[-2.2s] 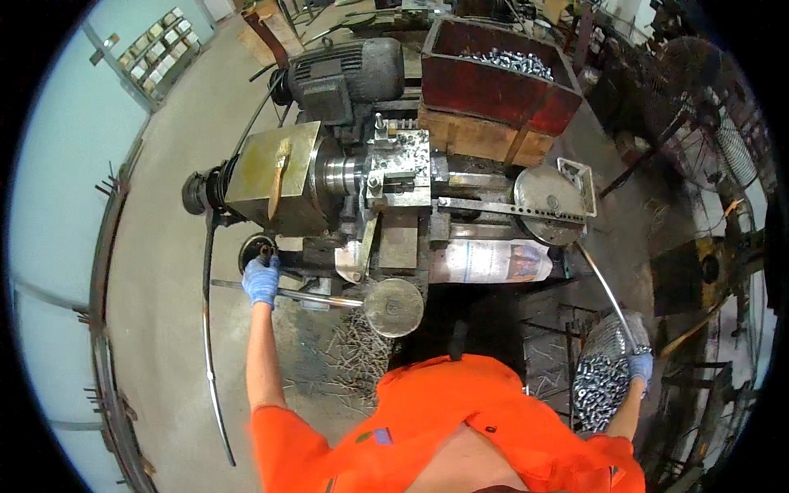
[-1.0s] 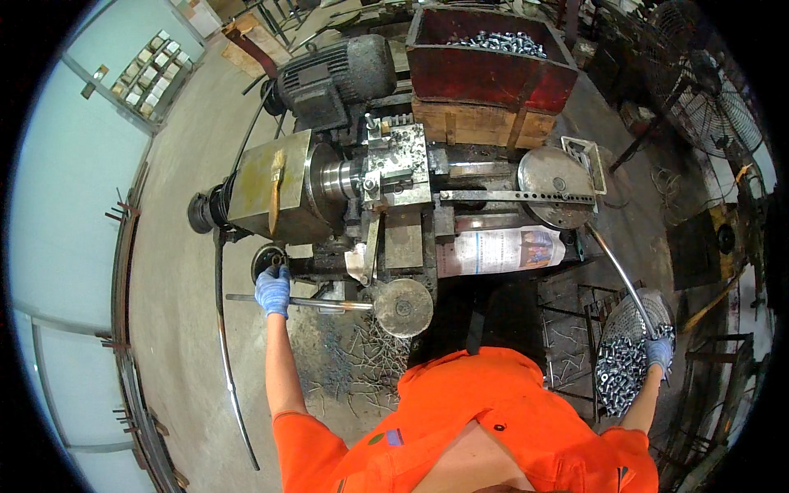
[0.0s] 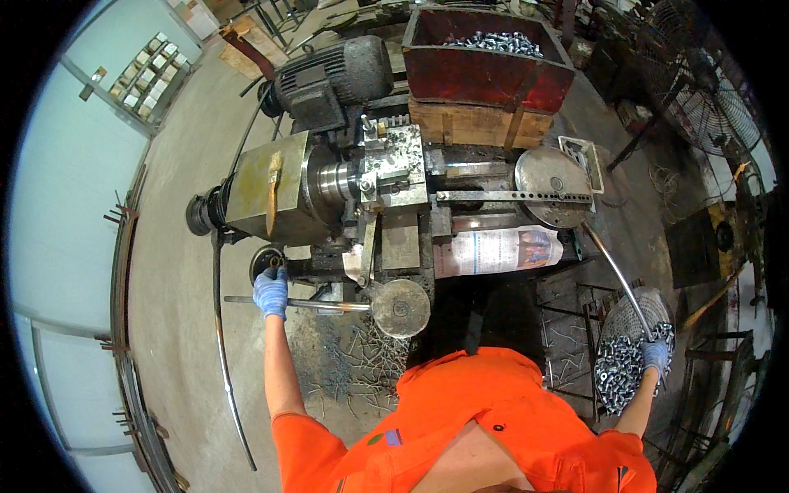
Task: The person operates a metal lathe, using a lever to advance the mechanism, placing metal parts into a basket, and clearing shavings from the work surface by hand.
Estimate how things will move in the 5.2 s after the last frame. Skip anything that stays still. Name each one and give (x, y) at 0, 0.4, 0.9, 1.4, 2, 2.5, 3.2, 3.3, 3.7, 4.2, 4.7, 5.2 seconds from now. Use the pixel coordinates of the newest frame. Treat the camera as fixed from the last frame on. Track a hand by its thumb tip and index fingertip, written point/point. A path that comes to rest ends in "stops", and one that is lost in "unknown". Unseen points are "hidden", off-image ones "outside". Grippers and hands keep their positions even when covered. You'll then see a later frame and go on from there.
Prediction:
straight steel feed lever: (621, 280) (620, 279) (619, 279) (619, 280) (619, 283) (618, 286) (629, 198) (625, 177) (637, 186) stops
left hand: (282, 268)/(275, 269) (281, 269)/(275, 269) (281, 269)/(274, 270) (281, 269)/(274, 270) (281, 269)/(274, 270) (281, 270)/(273, 270) (260, 285)/(262, 280) (239, 306)/(238, 297) (315, 295)/(311, 293) (322, 296)/(318, 294) (278, 311)/(276, 311) (232, 342)/(229, 351)
right hand: (646, 345)/(657, 344) (646, 345)/(655, 347) (644, 345)/(654, 349) (643, 349)/(653, 350) (641, 351)/(652, 353) (620, 300)/(633, 295) (608, 188)/(621, 182) (605, 193)/(616, 187) (564, 281)/(574, 280) (551, 285)/(560, 285) (505, 209)/(512, 201) (350, 193)/(368, 172)

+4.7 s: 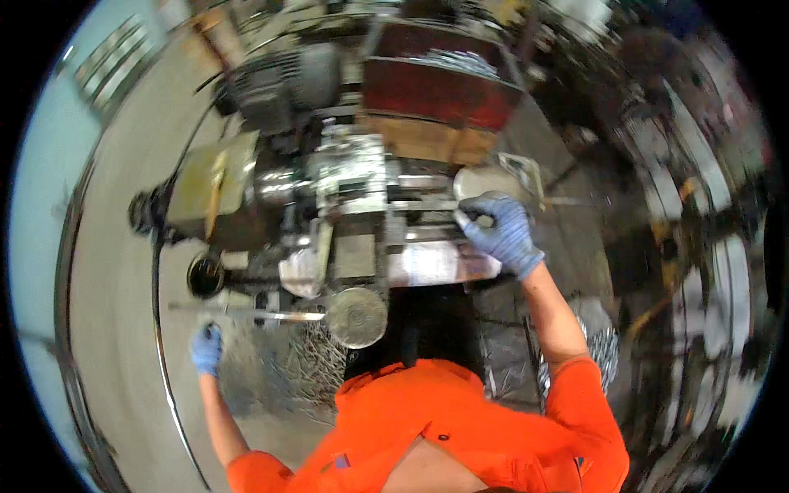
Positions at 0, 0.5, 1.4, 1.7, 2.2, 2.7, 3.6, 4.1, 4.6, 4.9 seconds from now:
long curved clamping lever: (159, 345) (160, 361) (178, 352) (172, 343) (186, 330) stops
wooden-handled brush: (216, 191) (216, 191) (216, 191) (216, 191) (208, 199) (296, 206) (200, 197) stops
small shiny metal fitting: hidden (298, 185) (295, 184) (347, 131) hidden hidden hidden hidden hidden hidden
left hand: (210, 336)/(208, 337) (167, 372)/(165, 381) (200, 376)/(195, 387) (191, 354)/(175, 354) (225, 213)/(203, 194) (299, 226)/(293, 214) (167, 239)/(161, 234) (243, 285)/(243, 289) (243, 285)/(244, 291) (241, 275)/(245, 281)
right hand: (452, 219)/(459, 211) (293, 203)/(312, 183) (281, 206)/(301, 190) (339, 135)/(364, 135) (451, 215)/(456, 196) (487, 260)/(489, 251) (577, 307)/(579, 309) (577, 336)/(585, 345) (561, 342)/(572, 344) (568, 329)/(574, 335)

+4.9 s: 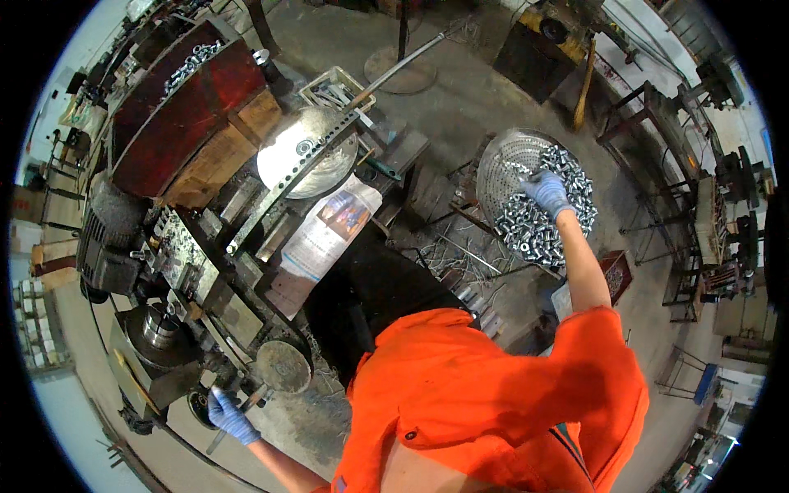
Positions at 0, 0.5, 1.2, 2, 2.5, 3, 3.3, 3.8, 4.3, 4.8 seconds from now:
long curved clamping lever: (210, 460) (210, 460) (210, 460) (245, 474) (241, 477) (228, 492) (230, 488) (235, 489) stops
lathe tool carriage block: (185, 256) (185, 256) (185, 256) (185, 256) (185, 256) (185, 256) (185, 256) (185, 256) (185, 256) (202, 243)
small shiny metal fitting: (524, 180) (288, 311) (241, 341) (165, 312) (166, 314) (168, 307) (169, 303) (165, 321) stops
left hand: (210, 391)/(218, 388) (284, 317)/(299, 301) (232, 344)/(268, 329) (267, 477)/(270, 476) (278, 484)/(280, 490) outside outside (248, 478)/(244, 482) (260, 395)/(259, 395) (234, 438)/(232, 439)
right hand: (515, 182)/(528, 181) (327, 348)/(304, 325) (275, 360)/(261, 350) (186, 327)/(185, 297) (182, 328)/(177, 301) (181, 313)/(177, 289) (179, 311)/(176, 292) (168, 289)/(167, 274) (385, 116)/(393, 108) (405, 86)/(403, 65)

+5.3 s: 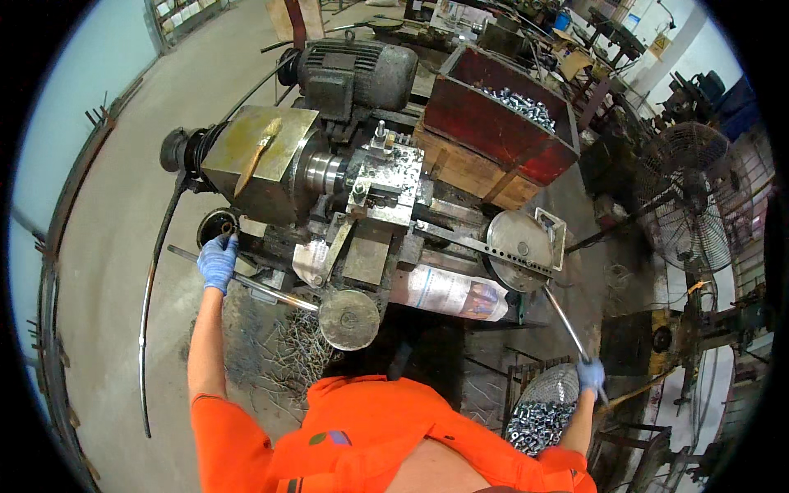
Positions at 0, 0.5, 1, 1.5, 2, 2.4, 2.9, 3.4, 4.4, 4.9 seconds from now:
straight steel feed lever: (570, 330) (565, 350) (558, 350) (558, 355) (555, 350) (559, 359) (556, 351) stops
lathe tool carriage block: (388, 180) (394, 183) (398, 179) (407, 185) (393, 179) (386, 182) stops
right hand: (580, 358)/(587, 362) (578, 406)/(583, 411) (569, 406)/(573, 411) (565, 408)/(571, 415) (565, 407)/(570, 414) (566, 421)/(575, 424) (568, 417)/(579, 417) (566, 418)/(574, 422) (563, 419)/(572, 425) (559, 419)/(566, 425)

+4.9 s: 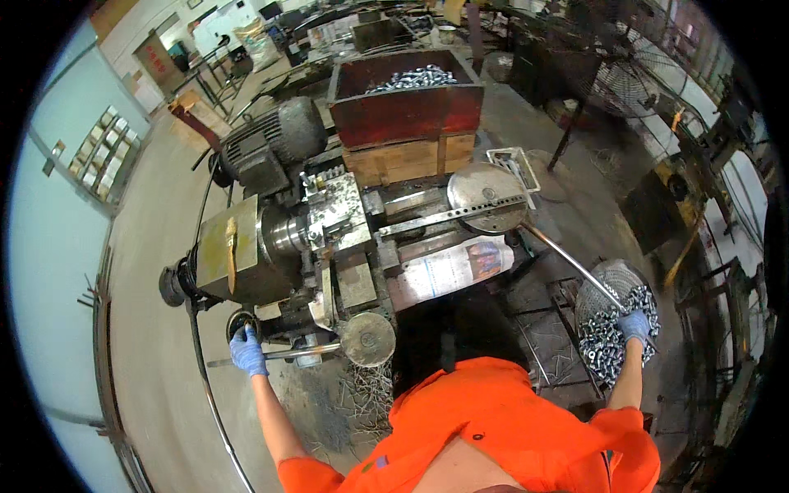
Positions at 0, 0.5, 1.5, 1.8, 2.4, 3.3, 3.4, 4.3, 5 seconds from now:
straight steel feed lever: (577, 265) (581, 273) (583, 268) (578, 267) (569, 181) (561, 174) stops
long curved clamping lever: (212, 401) (212, 401) (212, 401) (212, 401) (212, 401) (212, 401) (212, 401) (212, 401) (229, 390)
left hand: (248, 326)/(245, 328) (247, 325)/(244, 328) (250, 325)/(248, 327) (251, 327)/(249, 329) (257, 328)/(257, 334) (310, 350)/(306, 352) (312, 354)/(306, 356) (264, 382)/(260, 378) (253, 403)/(247, 412)
right hand: (623, 318)/(634, 318) (619, 319)/(631, 320) (620, 318)/(630, 315) (591, 289)/(606, 283) (570, 181)/(577, 172) (532, 229)/(539, 219) (500, 222)/(504, 214) (300, 232)/(318, 226) (295, 252)/(312, 235)

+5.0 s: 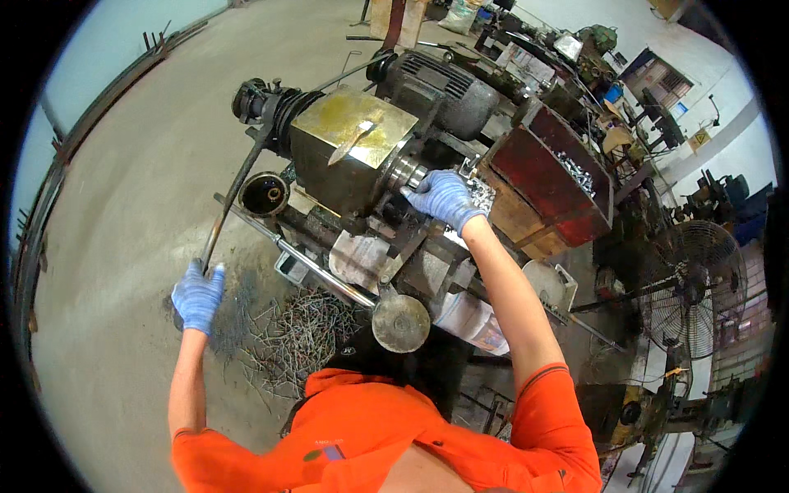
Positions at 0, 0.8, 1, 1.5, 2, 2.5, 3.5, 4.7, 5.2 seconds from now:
long curved clamping lever: (211, 240) (203, 257) stops
wooden-handled brush: (351, 142) (351, 142) (352, 141) (415, 206) (374, 161) (361, 140) stops
small shiny metal fitting: (423, 182) (556, 146) hidden hidden hidden hidden hidden hidden hidden
small shiny metal fitting: hidden hidden hidden hidden hidden hidden hidden (548, 410) (487, 310)
left hand: (219, 271)/(202, 272) (306, 173)/(290, 137) (346, 164)/(337, 133) (413, 220)/(413, 202) (368, 177)/(371, 156) (303, 201)/(293, 190) (310, 228)/(296, 242) (327, 230)/(325, 232) (493, 317)/(478, 315)
right hand: (404, 196)/(424, 197) (541, 157)/(551, 154) (555, 195)/(570, 180) (528, 306)/(535, 298) (537, 322)/(543, 314) (568, 396)/(569, 401) (537, 425)/(533, 435) (542, 406)/(542, 409) (467, 347)/(482, 321)

